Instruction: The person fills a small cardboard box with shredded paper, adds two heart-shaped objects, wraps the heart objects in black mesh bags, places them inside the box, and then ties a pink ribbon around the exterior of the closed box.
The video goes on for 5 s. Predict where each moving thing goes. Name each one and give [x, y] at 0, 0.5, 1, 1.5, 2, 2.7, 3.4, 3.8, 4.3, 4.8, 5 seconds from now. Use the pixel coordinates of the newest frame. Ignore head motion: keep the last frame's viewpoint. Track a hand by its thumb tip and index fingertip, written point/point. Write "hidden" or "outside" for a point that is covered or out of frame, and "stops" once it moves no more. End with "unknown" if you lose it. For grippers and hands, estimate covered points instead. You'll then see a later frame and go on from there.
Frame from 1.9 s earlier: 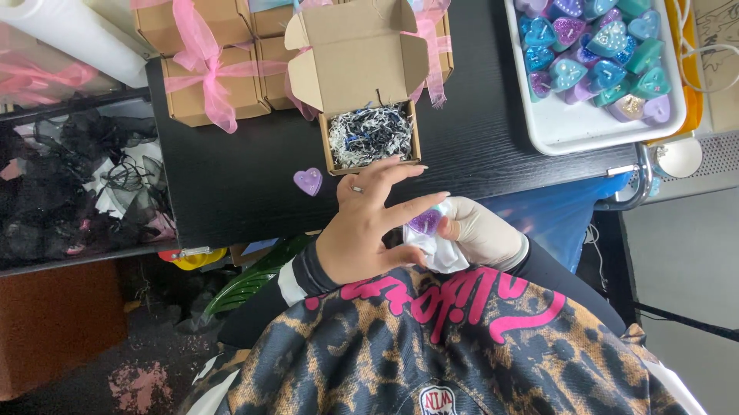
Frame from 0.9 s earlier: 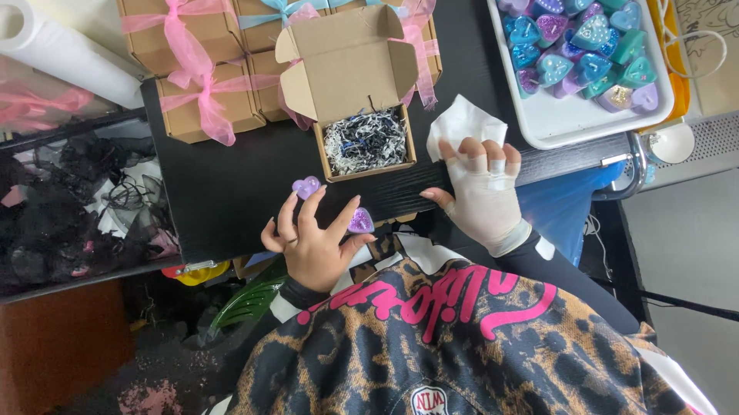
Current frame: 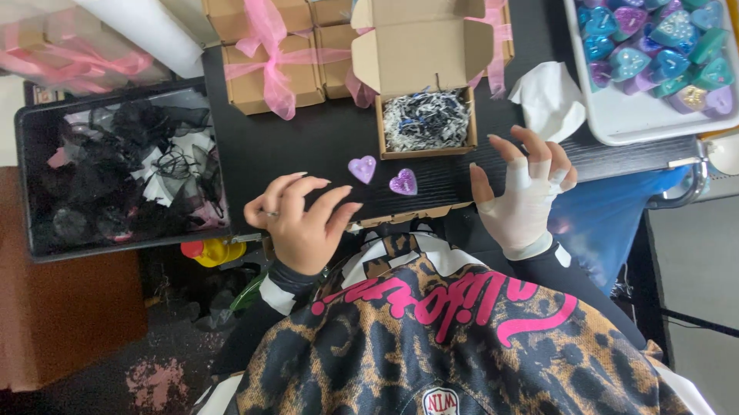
black mesh drawstring bag: hidden hidden [200, 177] [208, 170] [307, 210] [350, 230] [362, 256] [365, 280] [354, 265] [355, 223] [345, 221]
black mesh drawstring bag: hidden hidden [206, 178] [213, 175] [299, 225] [345, 253] [353, 251] [339, 261] [318, 230] [322, 170] [322, 170]
left hand: [355, 205]/[343, 190] [230, 180]/[210, 174] [192, 186]/[180, 171] [217, 183]/[197, 181] [299, 214]/[283, 213] [355, 238]/[342, 233] [375, 271]/[366, 244] [361, 281]/[352, 271] [334, 226]/[336, 219] [293, 199]/[304, 187] [348, 272]/[342, 185]
right hand: [475, 172]/[492, 141] [456, 194]/[466, 177] [467, 189]/[480, 169] [464, 190]/[474, 171] [431, 206]/[435, 200] [372, 242]/[382, 213] [380, 262]/[398, 247] [397, 287]/[411, 269] [373, 276]/[376, 254] [373, 251]/[380, 236] [372, 256]/[371, 241]

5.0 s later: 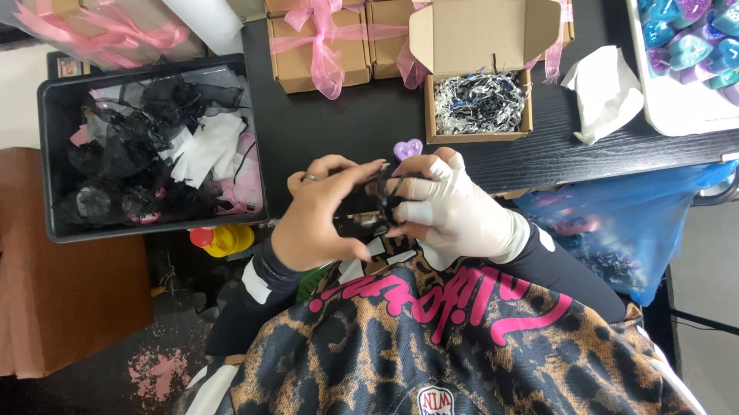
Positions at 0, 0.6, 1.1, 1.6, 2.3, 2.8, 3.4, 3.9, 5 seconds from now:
dark purple glitter heart candle: [451, 172] [451, 172] [462, 172] [480, 188] [411, 193] [397, 195] [376, 187] [376, 185] [383, 200]
black mesh drawstring bag: [375, 202] [373, 209] [389, 188] [391, 191] [386, 191] [383, 196] [380, 187] [390, 186] [393, 199]
left hand: [377, 253]/[375, 164] [381, 225]/[382, 196] [384, 209]/[389, 172] [382, 211]/[391, 173] [383, 207]/[389, 173] [385, 212]/[388, 180] [393, 202]/[390, 146] [404, 207]/[392, 138] [405, 209]/[392, 192]
right hand: [400, 239]/[401, 223] [440, 222]/[458, 190] [456, 194]/[454, 158] [454, 211]/[468, 166] [408, 221]/[415, 177] [396, 223]/[394, 176] [385, 202]/[390, 169] [404, 197]/[414, 169] [500, 198]/[502, 208]

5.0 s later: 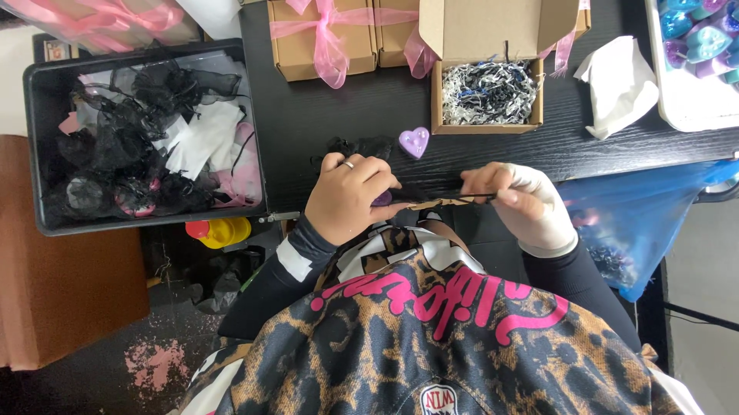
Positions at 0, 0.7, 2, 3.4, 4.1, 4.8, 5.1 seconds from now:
dark purple glitter heart candle: [382, 197] [385, 201] [453, 92] [439, 109] stops
light purple heart candle: [413, 142] [413, 142] [413, 142] [413, 142] [413, 142] [388, 205] [395, 187]
black mesh drawstring bag: [393, 196] [399, 197] [458, 97] [445, 109] stops
black mesh drawstring bag: [364, 150] [364, 150] [364, 150] [364, 150] [364, 150] [349, 183] [334, 185]
left hand: [405, 206]/[392, 189] [406, 206]/[393, 182] [391, 195]/[348, 145] [390, 191]/[364, 151] [414, 185]/[384, 135] [407, 232]/[398, 185] [326, 195]/[336, 151]
right hand: [501, 195]/[503, 205] [477, 166]/[491, 161] [455, 104]/[454, 70] [444, 105]/[452, 94] [482, 116]/[489, 108] [417, 224]/[395, 170] [416, 214]/[395, 162]

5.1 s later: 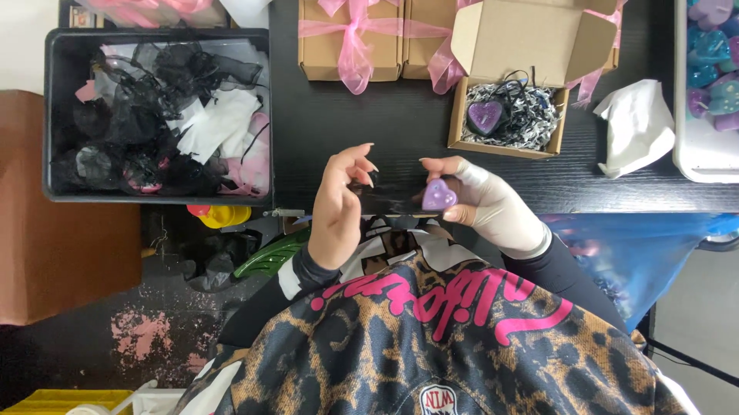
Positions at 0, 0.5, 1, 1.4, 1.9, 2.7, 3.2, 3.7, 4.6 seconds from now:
light purple heart candle: [438, 196] [434, 193] [392, 206] [404, 200] [411, 193] [381, 194] [372, 190] [382, 188] [375, 192]
black mesh drawstring bag: [390, 194] [370, 204] [357, 239] [365, 188] [370, 185] [368, 194] [370, 183] [377, 184] [385, 184]
left hand: [356, 193]/[366, 148] [301, 223]/[344, 165] [295, 227]/[358, 200] [359, 216]/[342, 141] [373, 210]/[379, 155] [392, 213]/[389, 146] [393, 202]/[384, 145] [376, 197]/[386, 140] [389, 204]/[395, 142]
right hand: [440, 220]/[422, 164] [438, 214]/[423, 171] [411, 220]/[379, 167] [407, 232]/[416, 152] [404, 228]/[423, 169] [384, 219]/[389, 174] [373, 229]/[390, 188] [367, 212]/[381, 185] [408, 180]/[415, 177]

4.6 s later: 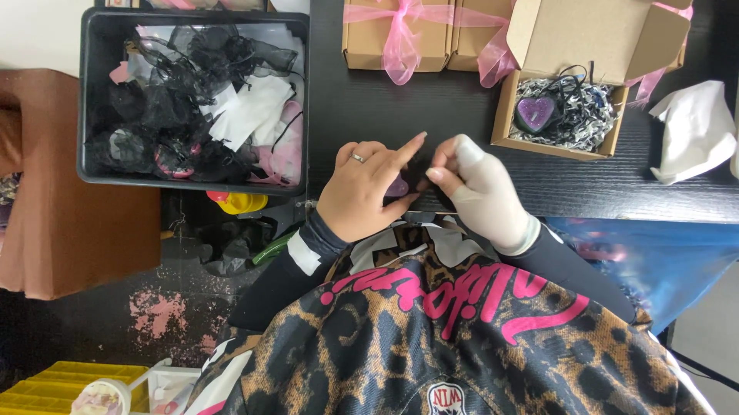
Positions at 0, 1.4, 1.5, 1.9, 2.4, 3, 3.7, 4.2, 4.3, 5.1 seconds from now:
dark purple glitter heart candle: [535, 113] [535, 113] [535, 113] [535, 113] [535, 113] [535, 113] [526, 144] [460, 166] stops
light purple heart candle: [396, 187] [404, 198] [405, 198] [408, 198] [388, 212] [493, 222] [704, 158] [577, 177] [563, 178] [550, 168]
black mesh drawstring bag: [545, 110] [545, 110] [545, 110] [545, 110] [545, 110] [545, 110] [538, 141] [465, 163] stops
black mesh drawstring bag: [408, 181] [421, 197] [421, 197] [425, 194] [392, 215] [486, 223] [692, 159] [569, 178] [557, 179] [543, 169]
open cardboard box with shredded paper: [567, 91] [567, 91] [567, 91] [567, 91] [567, 91] [567, 91] [576, 121] [501, 143] [500, 143] [507, 143]
left hand: [409, 198]/[419, 135] [405, 199]/[423, 145] [405, 200]/[424, 147] [401, 198]/[425, 150] [407, 219]/[402, 212] [472, 254]/[452, 215] [494, 177]/[509, 164] [450, 201]/[452, 194] [446, 200]/[451, 193] [446, 196]/[453, 187]
right hand: [430, 174]/[438, 172] [512, 174]/[508, 145] [503, 176]/[502, 153] [481, 175]/[486, 161] [400, 221]/[395, 174] [456, 222]/[454, 192] [615, 156]/[636, 121] [503, 171]/[516, 136] [496, 173]/[508, 144] [496, 172]/[508, 140]

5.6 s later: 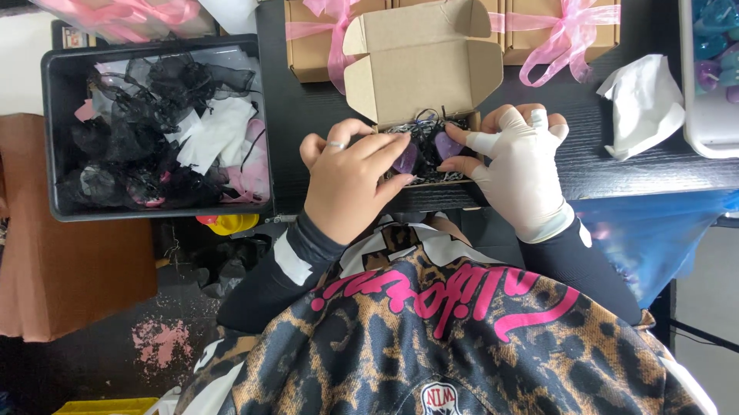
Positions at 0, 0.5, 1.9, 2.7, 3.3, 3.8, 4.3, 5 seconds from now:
dark purple glitter heart candle: [405, 158] [413, 155] [334, 67] stops
light purple heart candle: [448, 145] [442, 145] [378, 57] stops
black mesh drawstring bag: [410, 156] [416, 152] [338, 65] stops
black mesh drawstring bag: [443, 148] [438, 145] [374, 56] stops
blue plastic bag of shredded paper: [633, 236] [633, 236] [633, 236] [633, 236] [633, 236] [633, 236] [611, 224] [587, 223]
left hand: [407, 179]/[406, 139] [416, 171]/[416, 140] [463, 208]/[445, 198] [466, 175]/[468, 157] [502, 134]/[504, 109] [526, 153]/[534, 141] [522, 259]/[542, 258] [519, 223]/[528, 219]
right hand: [442, 169]/[451, 133] [437, 168]/[447, 134] [658, 128]/[695, 113] outside outside outside [564, 241]/[588, 235] [506, 244]/[504, 233]

